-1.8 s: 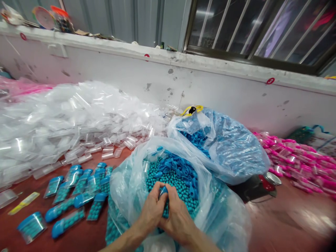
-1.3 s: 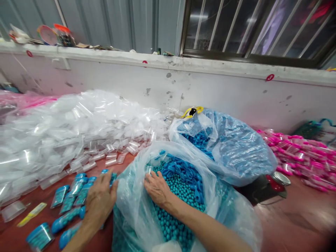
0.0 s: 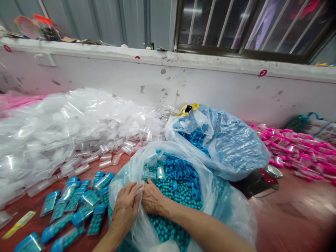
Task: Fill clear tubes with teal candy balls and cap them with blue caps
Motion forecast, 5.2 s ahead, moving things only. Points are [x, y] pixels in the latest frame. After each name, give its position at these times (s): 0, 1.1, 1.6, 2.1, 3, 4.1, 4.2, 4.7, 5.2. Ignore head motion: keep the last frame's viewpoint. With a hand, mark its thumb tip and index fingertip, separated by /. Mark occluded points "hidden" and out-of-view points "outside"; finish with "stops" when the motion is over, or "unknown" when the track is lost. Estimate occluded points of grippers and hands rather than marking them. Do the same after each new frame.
clear candy tube: hidden [164, 192] [163, 191] [170, 190] [167, 208] [164, 202] [165, 202] [166, 203] [165, 206]
left hand: [139, 194]/[142, 186] [159, 204]/[166, 190] [165, 191]/[165, 191] [174, 189]/[175, 187] [174, 202]/[170, 205] [168, 195]/[168, 192] [168, 194]/[169, 191] [170, 196]/[171, 189] [173, 195]/[170, 190]
right hand: [137, 200]/[136, 198] [167, 195]/[161, 196] [172, 175]/[169, 174] [172, 177]/[172, 177] [177, 211]/[174, 212] [175, 192]/[171, 192] [175, 191]/[171, 191] [175, 194]/[170, 192] [175, 199]/[171, 205]

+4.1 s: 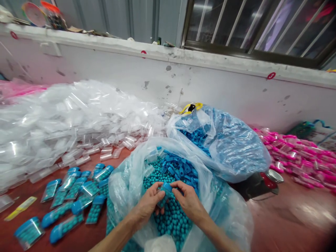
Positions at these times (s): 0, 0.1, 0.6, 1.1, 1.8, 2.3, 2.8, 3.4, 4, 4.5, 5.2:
clear candy tube: [163, 197] [164, 197] [165, 198] [164, 201] [165, 198] [165, 201] [85, 175] [89, 167] stops
blue cap: [166, 188] [167, 187] [168, 188] [167, 192] [166, 188] [165, 191] [128, 177] [93, 162] stops
clear candy tube: hidden hidden hidden hidden hidden hidden [152, 163] [156, 183] [163, 187] [169, 187] [163, 199]
left hand: [166, 190]/[167, 188] [167, 190]/[168, 187] [169, 192]/[170, 185] [171, 191]/[168, 186] [170, 191]/[169, 180] [170, 193]/[170, 187] [102, 178]/[101, 167] [158, 181]/[162, 180] [170, 190]/[167, 191] [173, 186]/[175, 184] [170, 195]/[167, 198]
right hand: [174, 188]/[169, 188] [174, 187]/[170, 187] [174, 190]/[169, 188] [173, 195]/[169, 201] [162, 219]/[166, 179] [157, 212]/[165, 185] [157, 174]/[151, 171] [157, 186]/[153, 194] [170, 175]/[168, 179] [175, 173]/[175, 178] [174, 204]/[173, 203]

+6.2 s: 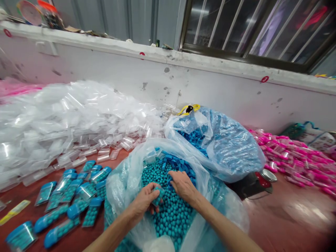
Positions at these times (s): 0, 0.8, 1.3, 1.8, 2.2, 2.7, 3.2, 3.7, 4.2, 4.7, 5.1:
clear candy tube: [157, 196] [158, 195] [162, 197] [162, 197] [164, 197] [166, 197] [164, 199] [82, 175] [81, 181] stops
blue cap: [171, 178] [163, 184] [164, 187] [164, 188] [167, 189] [167, 186] [164, 188] [124, 181] [89, 174] stops
clear candy tube: hidden hidden hidden hidden hidden hidden hidden [143, 164] [153, 172] [159, 195] [159, 203]
left hand: [162, 189]/[160, 190] [162, 189]/[161, 189] [166, 191]/[164, 183] [167, 188]/[165, 185] [168, 190]/[167, 183] [171, 190]/[170, 184] [169, 191]/[167, 190] [100, 171]/[90, 159] [152, 178]/[149, 169] [165, 196]/[164, 190] [155, 205]/[157, 205]
right hand: [173, 179]/[170, 177] [169, 186]/[164, 183] [170, 188]/[164, 193] [172, 198]/[165, 192] [171, 188]/[169, 177] [159, 211]/[163, 182] [156, 215]/[161, 184] [142, 173]/[139, 171] [159, 172]/[156, 168] [162, 192]/[159, 181] [164, 237]/[160, 199]

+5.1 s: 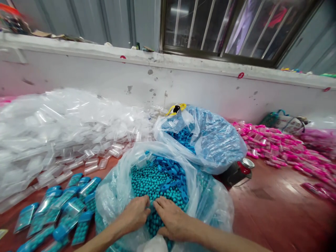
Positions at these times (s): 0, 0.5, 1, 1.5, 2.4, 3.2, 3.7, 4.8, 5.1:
clear candy tube: [151, 206] [158, 188] [162, 192] [155, 195] [154, 200] [158, 196] [158, 200] [159, 202] [160, 200]
left hand: [147, 208]/[150, 208] [160, 192]/[161, 192] [165, 189]/[165, 190] [161, 190]/[157, 194] [158, 195]/[157, 196] [161, 193]/[160, 185] [161, 194]/[161, 184] [163, 194]/[162, 187] [163, 194]/[162, 182]
right hand: [158, 237]/[152, 201] [158, 175]/[157, 175] [164, 172]/[164, 179] [163, 194]/[156, 189] [162, 188]/[160, 187] [164, 186]/[163, 192] [166, 192]/[166, 200] [164, 197]/[162, 181] [155, 227]/[161, 181]

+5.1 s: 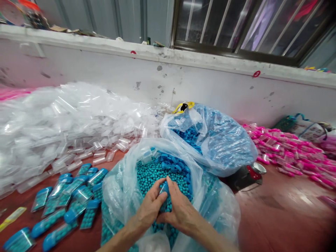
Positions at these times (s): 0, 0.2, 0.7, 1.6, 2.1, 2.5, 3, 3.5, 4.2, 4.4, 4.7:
clear candy tube: [164, 197] [165, 199] [146, 191] [90, 177] stops
blue cap: [164, 187] [164, 188] [148, 184] [94, 170] stops
clear candy tube: hidden hidden hidden hidden [151, 169] [151, 181] [161, 179] [159, 183] [156, 189] [155, 193] [156, 193]
blue cap: hidden hidden hidden hidden hidden hidden [178, 199] [178, 199] [177, 199] [177, 180] [179, 182]
left hand: [167, 191]/[167, 179] [169, 191]/[169, 185] [146, 187]/[147, 179] [126, 189]/[124, 180] [144, 182]/[147, 172] [150, 187]/[151, 186] [166, 182]/[165, 186] [164, 179]/[162, 183] [163, 184]/[161, 186] [162, 188]/[159, 189] [161, 190]/[160, 188]
right hand: [158, 222]/[166, 178] [159, 210]/[163, 182] [154, 212]/[155, 183] unknown

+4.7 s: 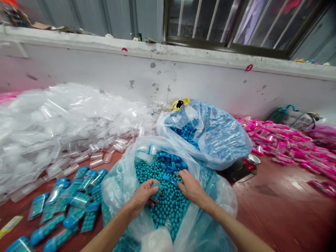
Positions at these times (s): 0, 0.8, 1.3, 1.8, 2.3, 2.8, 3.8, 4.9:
clear candy tube: [156, 191] [161, 193] [165, 193] [164, 194] [163, 192] [164, 193] [154, 196] [87, 183]
blue cap: [178, 179] [164, 185] [168, 185] [166, 186] [164, 182] [163, 182] [152, 188] [91, 174]
left hand: [161, 187]/[159, 186] [166, 189]/[165, 182] [169, 190]/[170, 182] [167, 188]/[166, 183] [166, 186]/[164, 180] [168, 184]/[167, 182] [156, 190]/[156, 187] [155, 181]/[161, 174]
right hand: [178, 182]/[176, 180] [167, 183]/[163, 179] [169, 186]/[163, 181] [173, 191]/[171, 184] [163, 204]/[162, 178] [159, 205]/[162, 178] [151, 221]/[153, 182] [164, 181]/[162, 181]

